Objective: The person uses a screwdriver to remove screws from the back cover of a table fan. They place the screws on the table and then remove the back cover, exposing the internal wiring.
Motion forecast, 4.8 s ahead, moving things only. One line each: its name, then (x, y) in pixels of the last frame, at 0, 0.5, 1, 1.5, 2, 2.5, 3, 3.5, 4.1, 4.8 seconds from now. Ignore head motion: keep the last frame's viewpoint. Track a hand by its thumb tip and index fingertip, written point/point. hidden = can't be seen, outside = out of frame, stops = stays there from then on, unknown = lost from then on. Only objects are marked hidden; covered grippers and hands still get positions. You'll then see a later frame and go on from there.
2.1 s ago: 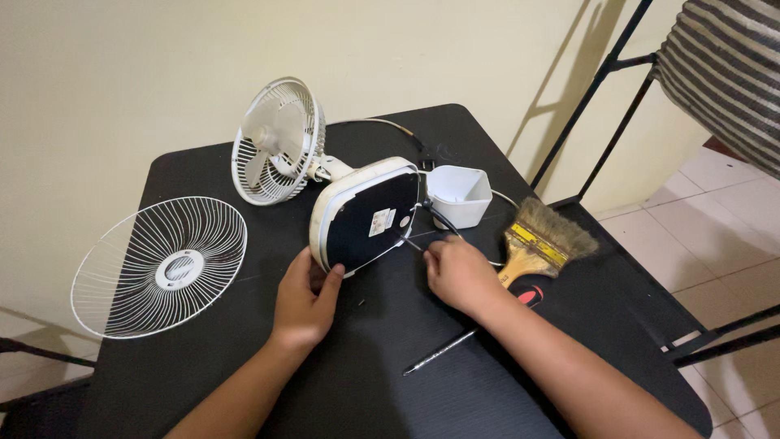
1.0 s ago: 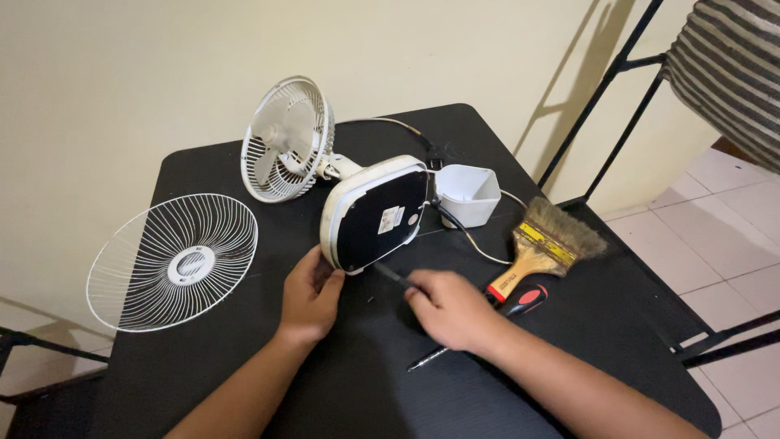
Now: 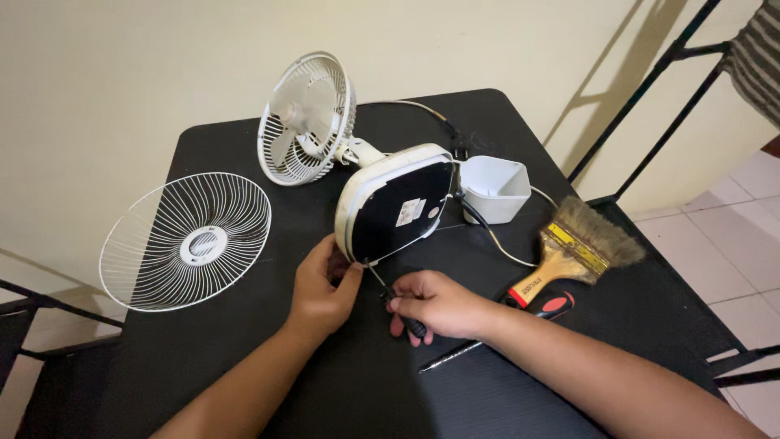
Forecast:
small black screwdriver: (396, 302) (395, 302) (396, 297) (390, 287) (398, 295) (389, 283) (392, 283) (409, 288) (395, 279) (401, 281)
right hand: (393, 305)/(391, 316) (389, 303)/(389, 313) (385, 298)/(388, 312) (393, 294)/(401, 297) (400, 287)/(384, 291) (390, 291)/(384, 284) (403, 304)/(395, 273) (413, 277)/(399, 282) (399, 291)/(403, 294) (406, 290)/(391, 272)

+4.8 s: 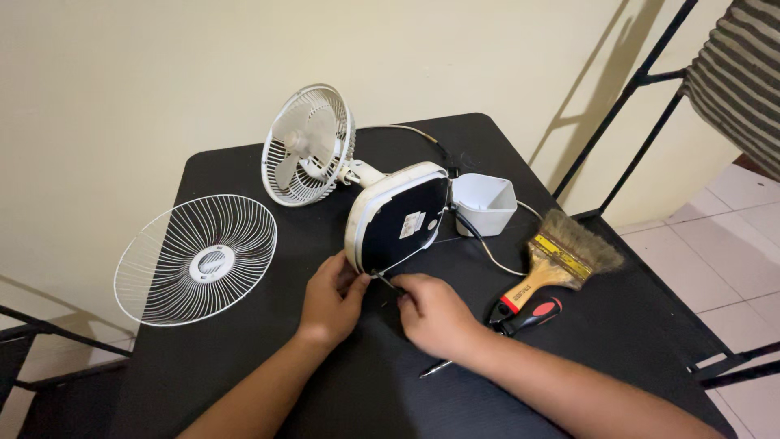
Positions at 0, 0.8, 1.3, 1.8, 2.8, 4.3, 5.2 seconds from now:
right hand: (403, 298)/(388, 282) (401, 299)/(386, 288) (398, 300)/(386, 294) (390, 292)/(381, 300) (399, 300)/(398, 291) (412, 310)/(384, 307) (395, 305)/(407, 306)

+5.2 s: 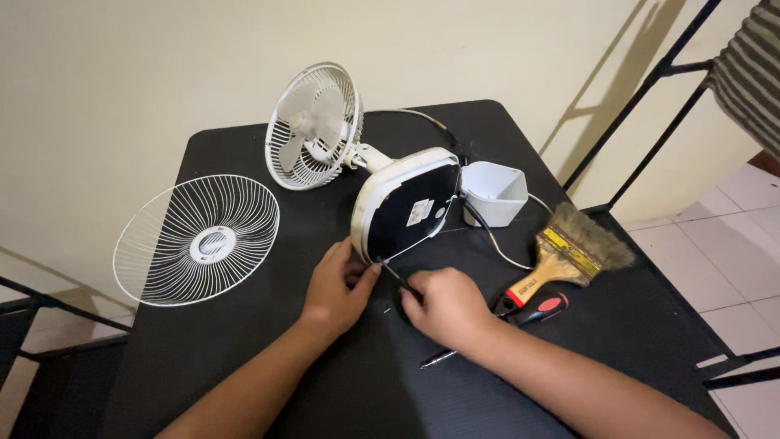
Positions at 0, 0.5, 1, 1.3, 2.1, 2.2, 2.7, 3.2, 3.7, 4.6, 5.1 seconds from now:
small black screwdriver: (405, 284) (414, 282) (415, 282) (414, 290) (428, 309) stops
large red and black screwdriver: (506, 322) (506, 322) (506, 322) (506, 322) (500, 336) (491, 336) (470, 315) (464, 324) (497, 283) (453, 302) (454, 296)
left hand: (377, 269)/(370, 244) (379, 269)/(370, 238) (379, 280)/(360, 278) (394, 311)/(376, 301) (387, 311)/(382, 306) (387, 311)/(383, 307) (387, 307)/(387, 302) (399, 288)/(407, 286) (368, 259)/(337, 239) (379, 249)/(362, 215) (379, 245)/(365, 215)
right hand: (403, 294)/(416, 297) (419, 298)/(425, 293) (433, 303)/(426, 289) (435, 303)/(420, 287) (494, 363)/(472, 344) (481, 356)/(462, 338) (455, 317)/(447, 307) (439, 310)/(439, 307) (499, 305)/(500, 308) (453, 313)/(443, 317) (457, 301)/(442, 312)

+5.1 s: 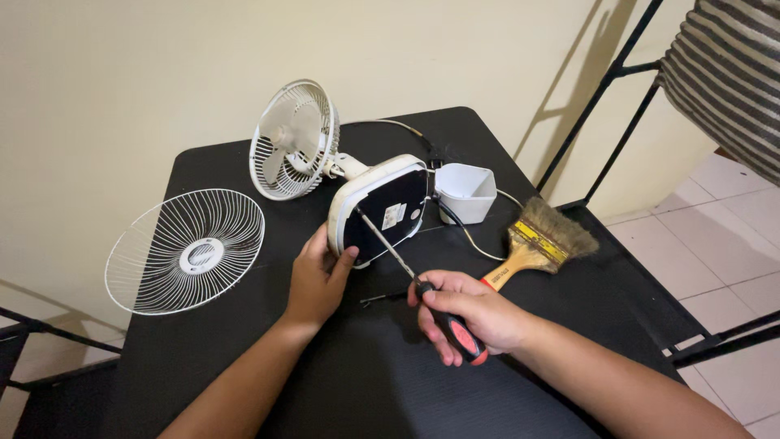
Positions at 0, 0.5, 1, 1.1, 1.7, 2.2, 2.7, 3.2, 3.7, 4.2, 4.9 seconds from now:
white table fan: (357, 182) (357, 184) (354, 182) (354, 182) (354, 182) (354, 182) (354, 182) (354, 182) (354, 182) (349, 174) (346, 167)
large red and black screwdriver: (423, 288) (407, 278) (406, 276) (407, 275) (403, 285) (400, 289) (395, 279) (409, 273) (417, 263) (424, 249) (421, 253)
left hand: (355, 246)/(342, 218) (354, 251)/(344, 222) (339, 253)/(313, 229) (363, 276)/(357, 272) (427, 332)/(446, 344) (426, 342)/(454, 339) (426, 318)/(448, 320) (420, 292)/(448, 303) (337, 237)/(305, 213) (361, 216)/(334, 187) (357, 222)/(330, 189)
right hand: (427, 292)/(414, 304) (394, 279)/(371, 270) (400, 280)/(375, 271) (401, 279)/(377, 268) (396, 290)/(378, 263) (402, 281)/(378, 286) (386, 278)/(373, 278) (475, 336)/(425, 296) (434, 313)/(435, 284) (440, 291)/(430, 252) (429, 290)/(425, 253)

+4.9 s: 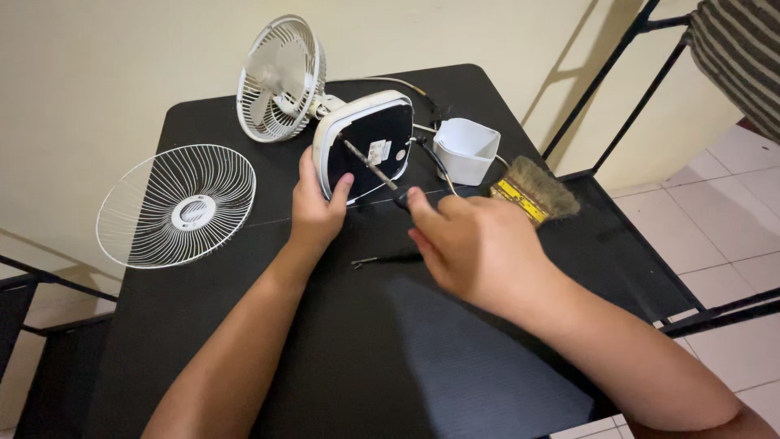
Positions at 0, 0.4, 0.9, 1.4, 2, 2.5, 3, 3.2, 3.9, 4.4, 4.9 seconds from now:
right hand: (413, 235)/(410, 196) (411, 211)/(447, 217) (406, 234)/(404, 203) (438, 224)/(413, 203) (425, 219)/(424, 197) (422, 216)/(422, 199) (426, 211)/(429, 186) (422, 218)/(419, 192) (417, 227)/(412, 197) (425, 219)/(428, 189) (429, 215)/(431, 190)

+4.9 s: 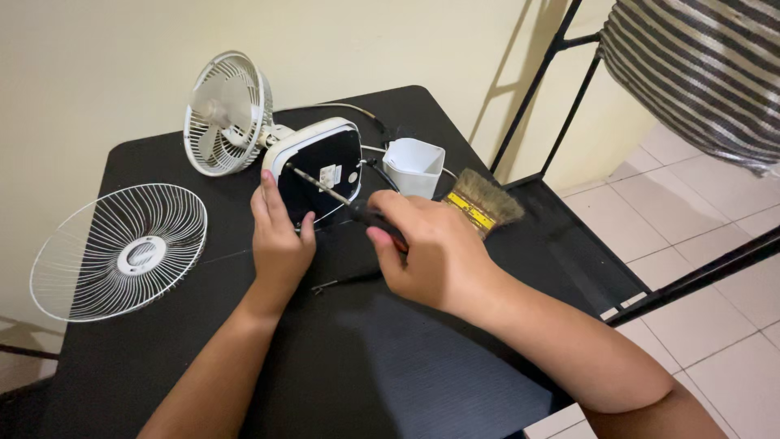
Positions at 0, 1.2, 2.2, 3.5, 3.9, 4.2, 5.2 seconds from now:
right hand: (374, 237)/(373, 212) (380, 239)/(353, 209) (380, 237)/(372, 207) (375, 231)/(371, 214) (378, 237)/(361, 206) (372, 227)/(380, 225) (384, 237)/(386, 222)

